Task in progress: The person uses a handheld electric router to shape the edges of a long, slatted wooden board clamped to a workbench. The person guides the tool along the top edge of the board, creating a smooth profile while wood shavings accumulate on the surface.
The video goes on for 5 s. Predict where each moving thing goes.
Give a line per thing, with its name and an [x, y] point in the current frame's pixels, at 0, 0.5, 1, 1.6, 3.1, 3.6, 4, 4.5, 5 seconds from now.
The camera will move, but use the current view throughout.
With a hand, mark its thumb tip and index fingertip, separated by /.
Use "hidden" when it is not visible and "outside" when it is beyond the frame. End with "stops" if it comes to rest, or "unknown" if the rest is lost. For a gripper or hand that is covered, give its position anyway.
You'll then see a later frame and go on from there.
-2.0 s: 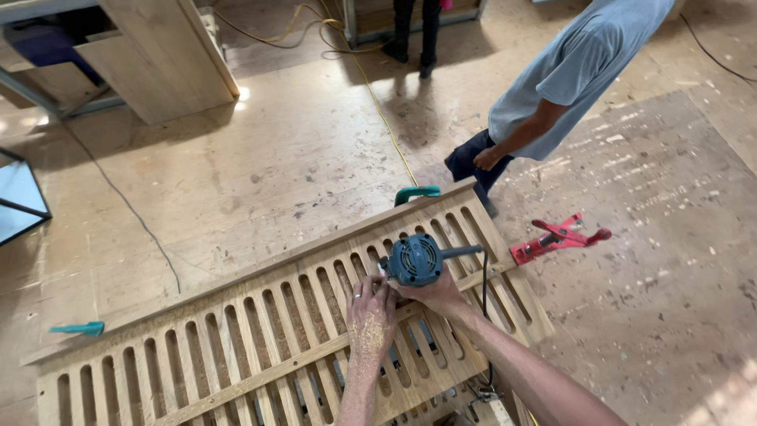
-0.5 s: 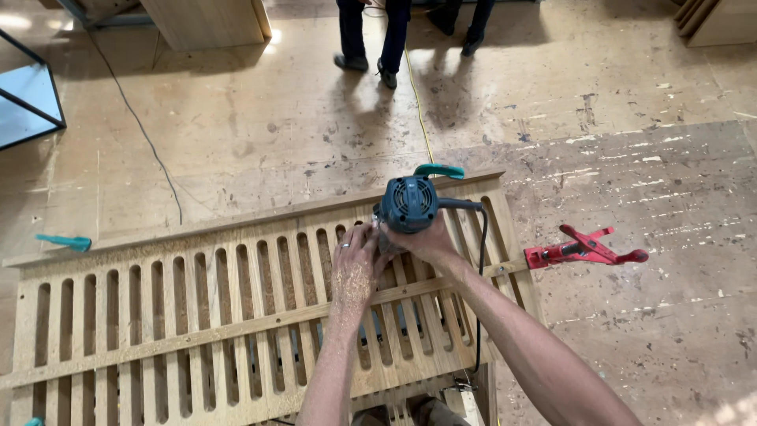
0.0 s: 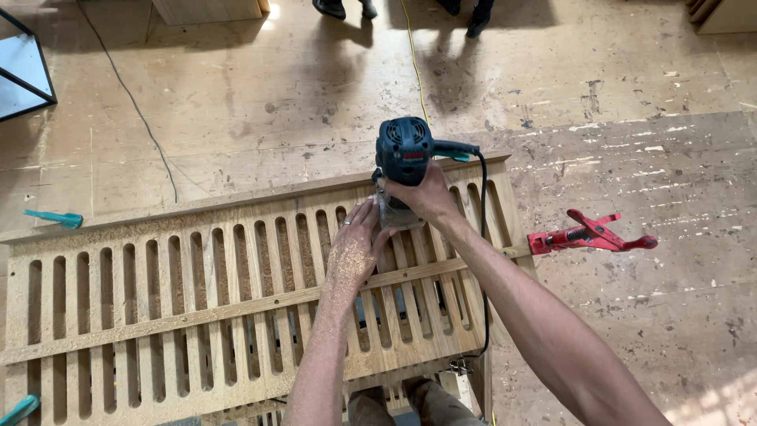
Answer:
blue handheld electric router: [403, 163] [398, 147] [423, 166] [424, 184] [451, 215] [454, 214] [457, 211] [452, 202] [450, 191]
left hand: [398, 228]/[379, 205] [401, 218]/[383, 203] [424, 238]/[405, 223] [424, 251]/[403, 226] [417, 253]/[402, 224] [410, 246]/[400, 223] [388, 226]/[401, 198] [397, 227]/[391, 211] [404, 234]/[395, 210]
right hand: [374, 182]/[395, 155] [370, 164]/[390, 144] [399, 185]/[414, 163] [400, 204]/[418, 178] [416, 225]/[441, 203] [421, 223]/[438, 202] [412, 220]/[441, 200] [407, 211]/[438, 187] [413, 197]/[436, 184]

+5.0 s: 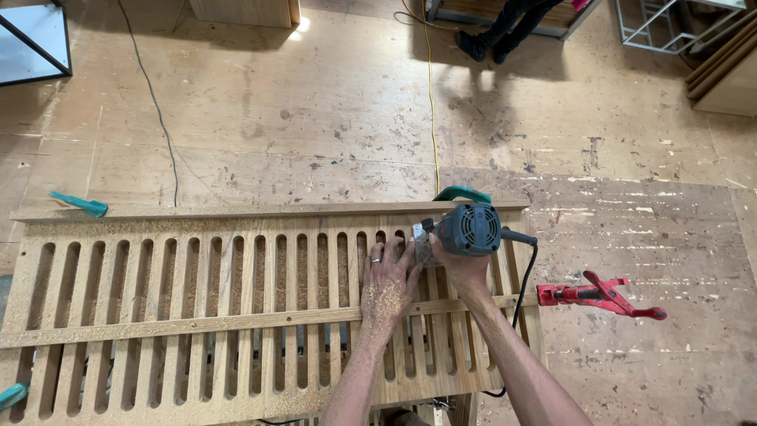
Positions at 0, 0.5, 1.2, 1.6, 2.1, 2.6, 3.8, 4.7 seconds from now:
blue handheld electric router: [466, 232] [465, 225] [465, 219] [459, 223] [460, 219] [455, 229] [461, 262] [454, 239]
left hand: [420, 268]/[413, 244] [420, 267]/[413, 242] [420, 261]/[413, 236] [421, 258]/[416, 235] [427, 257]/[419, 238] [425, 263]/[419, 248] [426, 289]/[421, 275] [432, 316]/[426, 295]
right hand: [430, 233]/[453, 222] [426, 224]/[453, 213] [426, 224]/[457, 208] [422, 224]/[443, 217] [427, 220]/[440, 220] [423, 234]/[436, 231] [427, 265]/[440, 259] [427, 249]/[446, 226]

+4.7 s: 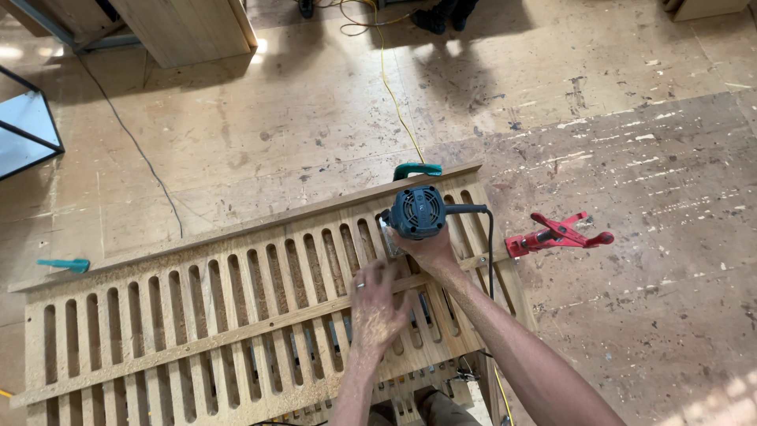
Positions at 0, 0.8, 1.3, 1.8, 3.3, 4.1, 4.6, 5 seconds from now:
blue handheld electric router: [415, 214] [423, 229] [424, 232] [428, 237] [427, 232] [416, 197] [417, 194] [419, 191]
left hand: [408, 291]/[400, 273] [414, 289]/[393, 254] [413, 292]/[398, 263] [411, 291]/[400, 264] [412, 291]/[384, 248] stops
right hand: [390, 229]/[406, 204] [393, 243]/[406, 225] [395, 247]/[408, 229] [400, 251]/[414, 237] [392, 243]/[412, 228] [379, 209]/[409, 185] [382, 208]/[416, 179] [384, 206]/[417, 175]

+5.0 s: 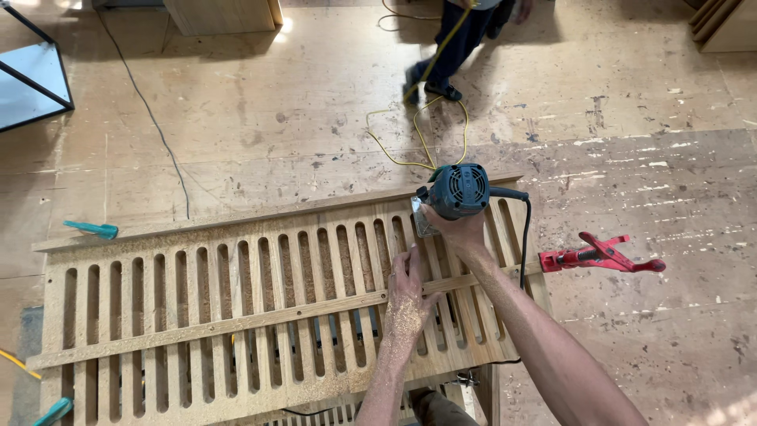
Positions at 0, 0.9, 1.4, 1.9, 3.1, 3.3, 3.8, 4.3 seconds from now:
blue handheld electric router: [455, 194] [458, 222] [462, 237] [457, 242] [443, 193] [440, 197] [443, 220] [450, 236]
left hand: [440, 293]/[418, 246] [441, 295]/[422, 245] [440, 296]/[427, 266] [435, 291]/[424, 270] [445, 289]/[412, 247] [441, 287]/[410, 243] [434, 292]/[419, 239] [436, 293]/[426, 260]
right hand: [418, 205]/[454, 177] [423, 236]/[446, 213] [428, 248]/[448, 228] [427, 254]/[441, 240] [420, 206]/[427, 192] [418, 211]/[432, 191] [421, 238]/[446, 205] [422, 261]/[445, 228]

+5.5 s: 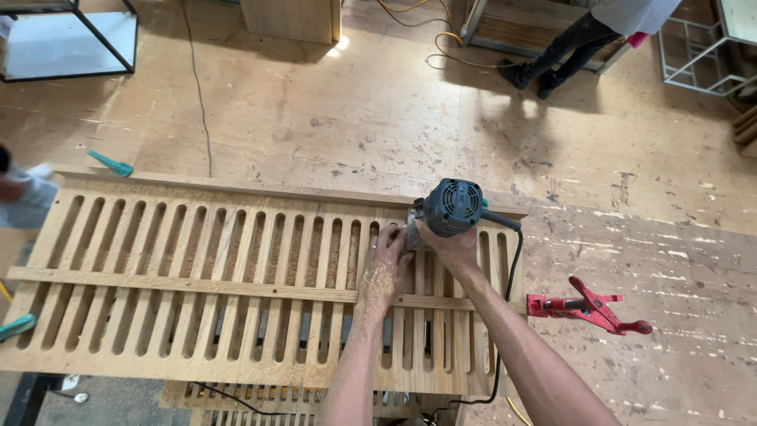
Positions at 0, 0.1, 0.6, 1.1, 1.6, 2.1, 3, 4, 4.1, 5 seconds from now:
blue handheld electric router: [448, 211] [448, 209] [450, 217] [451, 199] [450, 180] [463, 197] [467, 213] [471, 239] stops
left hand: [413, 256]/[409, 232] [411, 250]/[405, 229] [415, 255]/[409, 234] [417, 255]/[411, 235] [427, 244]/[417, 228] [442, 261]/[434, 250] [442, 274]/[431, 253] [437, 277]/[429, 256] [436, 276]/[428, 256] [435, 271]/[426, 249]
right hand: [405, 227]/[444, 204] [409, 228]/[441, 205] [411, 230]/[451, 205] [412, 213]/[436, 196] [415, 185]/[440, 174] [431, 201]/[456, 197] [435, 219]/[458, 211] [442, 250]/[481, 225] [441, 249]/[472, 221] [441, 243]/[484, 221]

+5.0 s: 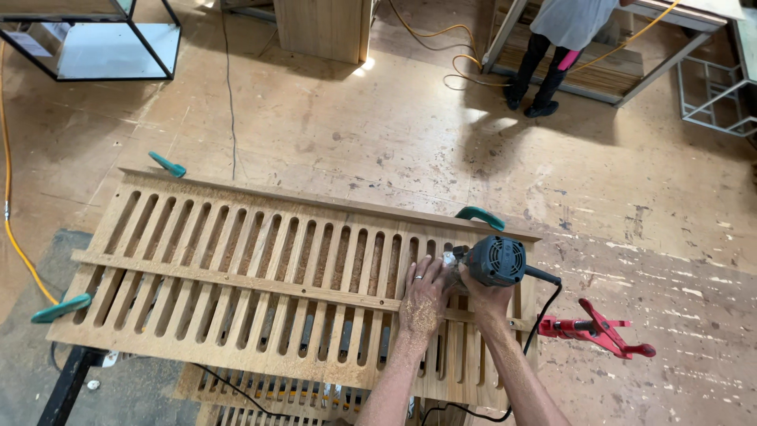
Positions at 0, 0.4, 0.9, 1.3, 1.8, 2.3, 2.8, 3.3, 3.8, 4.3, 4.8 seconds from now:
blue handheld electric router: [491, 263] [489, 262] [490, 252] [491, 246] [493, 240] [492, 242] [491, 240] [484, 245] [485, 259] [487, 269] [489, 274]
left hand: [454, 290]/[446, 268] [455, 287]/[445, 266] [455, 279]/[446, 258] [457, 271]/[447, 252] [458, 264]/[448, 244] [454, 267]/[448, 243] [454, 271]/[450, 246] [450, 277]/[449, 252] [452, 288]/[450, 261] [453, 296]/[450, 270] [450, 297]/[449, 275]
right hand: [461, 263]/[502, 246] [460, 265]/[503, 246] [463, 255]/[497, 234] [462, 249]/[494, 229] [462, 241]/[493, 223] [465, 245]/[486, 229] [466, 244]/[487, 229] [461, 253]/[479, 236] [461, 269]/[483, 251] [454, 272]/[478, 255] [459, 277]/[478, 263]

